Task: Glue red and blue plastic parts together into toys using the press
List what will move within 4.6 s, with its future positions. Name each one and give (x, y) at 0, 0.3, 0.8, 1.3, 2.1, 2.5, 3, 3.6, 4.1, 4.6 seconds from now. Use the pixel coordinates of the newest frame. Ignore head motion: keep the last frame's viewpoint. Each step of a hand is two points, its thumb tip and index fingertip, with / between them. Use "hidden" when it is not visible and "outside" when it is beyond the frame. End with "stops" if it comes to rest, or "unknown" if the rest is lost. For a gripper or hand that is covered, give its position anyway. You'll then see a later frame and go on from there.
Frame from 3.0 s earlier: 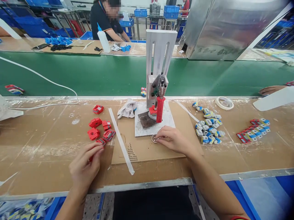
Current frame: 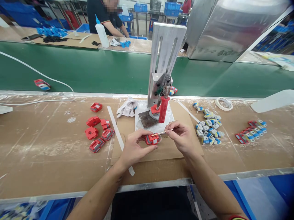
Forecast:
red plastic toy shell: (153, 139) (153, 139) (150, 139) (147, 137) (145, 135) (150, 137) (150, 137) (149, 137) stops
thin glue applicator stick: (159, 133) (158, 134) (161, 132) (174, 128) (162, 135) (159, 135) (158, 137) (159, 136) stops
left hand: (157, 145)/(154, 136) (157, 146)/(154, 136) (156, 144)/(152, 136) (152, 140)/(152, 134) (148, 137)/(149, 132) (154, 141)/(154, 136) (153, 140)/(154, 135) (153, 140)/(154, 135) (151, 139)/(153, 136) (150, 139)/(153, 136)
right hand: (166, 130)/(169, 131) (163, 131)/(168, 132) (165, 130)/(169, 131) (172, 128)/(175, 130) (167, 133)/(168, 134) (163, 132)/(167, 133) (162, 134)/(165, 134) (163, 133)/(166, 134) (165, 132)/(167, 133) (166, 132)/(168, 132)

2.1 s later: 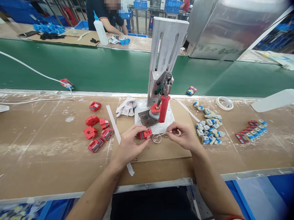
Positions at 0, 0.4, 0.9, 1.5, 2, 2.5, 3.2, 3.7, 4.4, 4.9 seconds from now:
red plastic toy shell: (145, 134) (150, 137) (149, 137) (148, 137) (147, 137) (147, 138) (131, 127) (131, 128) (145, 138) (143, 141)
thin glue applicator stick: (162, 134) (159, 135) (158, 137) (159, 136) (160, 135) (160, 134) (159, 141) stops
blue, grey and yellow plastic part: hidden hidden hidden hidden hidden hidden hidden (206, 119) (159, 136) (155, 140)
left hand: (148, 137)/(149, 132) (153, 141)/(154, 136) (153, 140)/(154, 135) (153, 140)/(154, 135) (151, 139)/(153, 136) (149, 139)/(153, 136) (137, 130)/(131, 123) (135, 132)/(130, 118) (148, 149)/(144, 128) (146, 143)/(142, 145)
right hand: (167, 133)/(168, 134) (163, 132)/(167, 133) (162, 134)/(165, 134) (163, 133)/(166, 134) (164, 132)/(167, 133) (166, 132)/(168, 132) (202, 116)/(199, 112) (205, 119)/(200, 117) (157, 141)/(159, 130) (153, 145)/(156, 134)

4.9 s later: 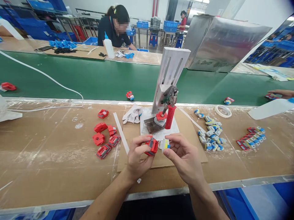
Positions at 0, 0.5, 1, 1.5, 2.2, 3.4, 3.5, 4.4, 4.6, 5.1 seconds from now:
red plastic toy shell: (152, 146) (152, 148) (155, 148) (157, 154) (158, 163) (148, 126) (146, 129) (137, 133) (135, 134) (154, 119)
blue, grey and yellow plastic part: (165, 145) (161, 147) (155, 139) (157, 144) (158, 150) (154, 132) (154, 135) (141, 128) (138, 126) (151, 113)
assembled red and blue toy: (161, 117) (161, 117) (161, 117) (161, 117) (161, 117) hidden hidden (245, 148) (254, 147) (254, 153)
red press lever: (170, 117) (170, 117) (170, 117) (170, 117) (170, 117) (170, 117) (170, 117) (170, 117) (170, 117) (185, 46)
left hand: (154, 148)/(152, 149) (151, 150)/(156, 156) (159, 153)/(152, 131) (162, 165)/(158, 139) (154, 178)/(157, 145) (155, 125)/(149, 129) (155, 128)/(150, 133) unknown
right hand: (162, 150)/(165, 139) (156, 151)/(157, 144) (156, 158)/(158, 135) (161, 155)/(157, 142) (154, 171)/(158, 148) (215, 102)/(211, 89) (195, 126)/(193, 116) (247, 148)/(246, 146) (254, 141)/(254, 139) (199, 55)/(199, 38)

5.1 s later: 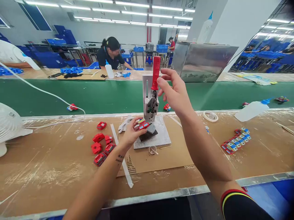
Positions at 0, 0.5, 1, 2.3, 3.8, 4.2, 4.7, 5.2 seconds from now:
red plastic toy shell: (142, 126) (140, 124) (135, 125) (149, 124) stops
blue, grey and yellow plastic part: (139, 122) (143, 127) (139, 123) hidden hidden hidden hidden hidden
red press lever: (156, 73) (156, 72) (156, 71) (162, 121) (162, 126) (162, 126) (161, 126) (161, 122)
left hand: (148, 130)/(143, 118) (140, 118)/(142, 122) (144, 126)/(137, 123) (152, 127)/(151, 122) (149, 138)/(150, 123) (149, 138)/(150, 123) (151, 128)/(151, 119) (151, 128)/(151, 120)
right hand: (157, 81)/(159, 70) (151, 84)/(155, 69) (153, 86)/(155, 75) (158, 119)/(152, 114) (151, 137)/(150, 124) (151, 136)/(151, 123) (168, 127)/(166, 112) (163, 122)/(157, 116)

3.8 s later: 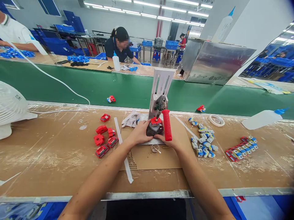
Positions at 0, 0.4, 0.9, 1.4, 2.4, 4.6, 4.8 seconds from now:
red press lever: (167, 125) (167, 125) (168, 125) (171, 121) (165, 126) (161, 122) (161, 122)
left hand: (153, 136)/(155, 120) (152, 135)/(155, 120) (156, 125)/(157, 116) (156, 125)/(157, 117) (157, 126)/(157, 118) (107, 155)/(106, 149) (106, 155)/(105, 148)
right hand: (155, 135)/(155, 121) (154, 134)/(156, 120) (178, 127)/(176, 111) (176, 121)/(169, 114) (164, 133)/(166, 119) outside (176, 144)/(174, 148)

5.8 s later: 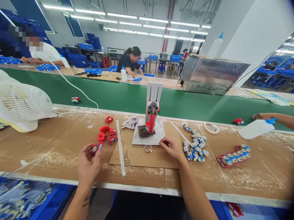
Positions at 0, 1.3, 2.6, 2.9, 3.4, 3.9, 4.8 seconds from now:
red plastic toy shell: (96, 149) (130, 125) (135, 121) (135, 124) (142, 133) (142, 133) (137, 129)
thin glue applicator stick: (149, 149) (150, 143) (151, 140) (153, 138) (151, 136) (150, 137) (151, 144)
left hand: (100, 147)/(94, 143) (137, 136)/(136, 130) (136, 130)/(137, 127) (138, 136)/(136, 130) (147, 145)/(147, 139) (147, 145)/(147, 138) (141, 140)/(142, 136)
right hand: (160, 141)/(160, 144) (151, 143)/(151, 143) (154, 137)/(156, 139) (156, 134)/(159, 137) (153, 134)/(157, 137) (152, 135)/(155, 138) (152, 144)/(151, 145)

